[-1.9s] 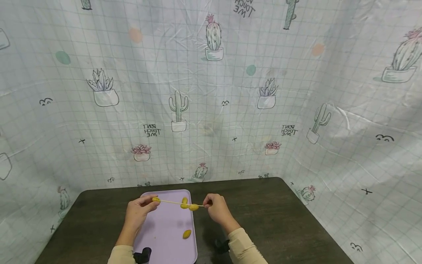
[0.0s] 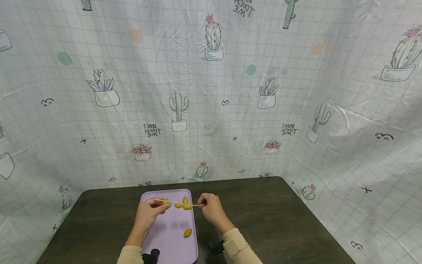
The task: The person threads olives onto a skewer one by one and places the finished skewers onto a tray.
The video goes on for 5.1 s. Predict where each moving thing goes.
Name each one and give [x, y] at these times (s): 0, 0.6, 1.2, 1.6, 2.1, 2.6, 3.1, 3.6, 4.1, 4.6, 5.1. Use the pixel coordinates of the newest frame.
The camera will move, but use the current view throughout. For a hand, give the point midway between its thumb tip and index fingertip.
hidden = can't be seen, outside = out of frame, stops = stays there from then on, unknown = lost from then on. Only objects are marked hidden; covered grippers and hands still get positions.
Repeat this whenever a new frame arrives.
wooden skewer with olives: [177, 203] [176, 203] [177, 203] [181, 200] [181, 200] [182, 200] [190, 198] [189, 203] [187, 205] stops
yellow-green olive: [166, 201] [167, 202] [169, 202] [173, 199] [174, 198] [175, 199] [182, 197] [182, 202] [180, 206] stops
yellow-green olive: [187, 232] [187, 232] [187, 232] [187, 232] [188, 232] [183, 228] [167, 208] [158, 201] stops
left hand: [177, 201] [179, 201] [179, 200] [184, 216] [195, 232] [191, 228] [175, 208] [167, 199] stops
right hand: [209, 206] [207, 205] [207, 204] [210, 203] [210, 203] [212, 203] [218, 202] [217, 205] stops

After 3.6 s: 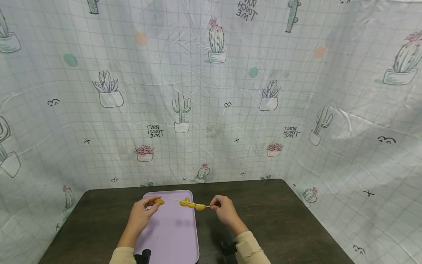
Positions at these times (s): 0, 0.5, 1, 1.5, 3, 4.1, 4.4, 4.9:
wooden skewer with olives: [191, 204] [188, 206] [189, 206] [188, 207] [184, 211] [193, 201] [195, 200] [201, 197]
yellow-green olive: [183, 203] [181, 207] [182, 206] [181, 207] [178, 210] [186, 200] [189, 198] [194, 195]
yellow-green olive: [160, 202] [161, 201] [161, 201] [162, 202] [169, 209] [177, 196] [180, 194] [186, 192]
left hand: [169, 199] [170, 199] [170, 199] [171, 200] [179, 206] [180, 205] [184, 201] [191, 198]
right hand: [219, 207] [218, 208] [218, 208] [218, 208] [216, 211] [220, 205] [223, 204] [228, 202]

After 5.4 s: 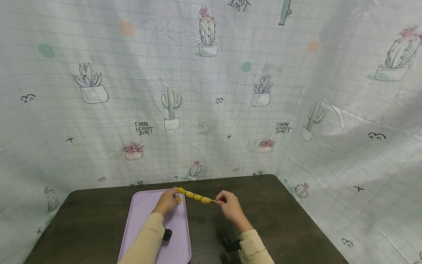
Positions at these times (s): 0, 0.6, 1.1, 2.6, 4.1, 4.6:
wooden skewer with olives: [197, 197] [196, 198] [195, 199] [187, 208] [182, 207] [182, 207]
yellow-green olive: [189, 194] [189, 196] [187, 197] [181, 207] [176, 207] [177, 205]
yellow-green olive: [181, 191] [181, 193] [179, 194] [172, 206] [167, 205] [169, 203]
yellow-green olive: [179, 200] [178, 201] [165, 199] [160, 204] [155, 203] [159, 200]
left hand: [187, 196] [185, 201] [174, 199] [170, 203] [164, 202] [152, 202]
right hand: [224, 201] [223, 203] [221, 203] [216, 206] [212, 207] [210, 207]

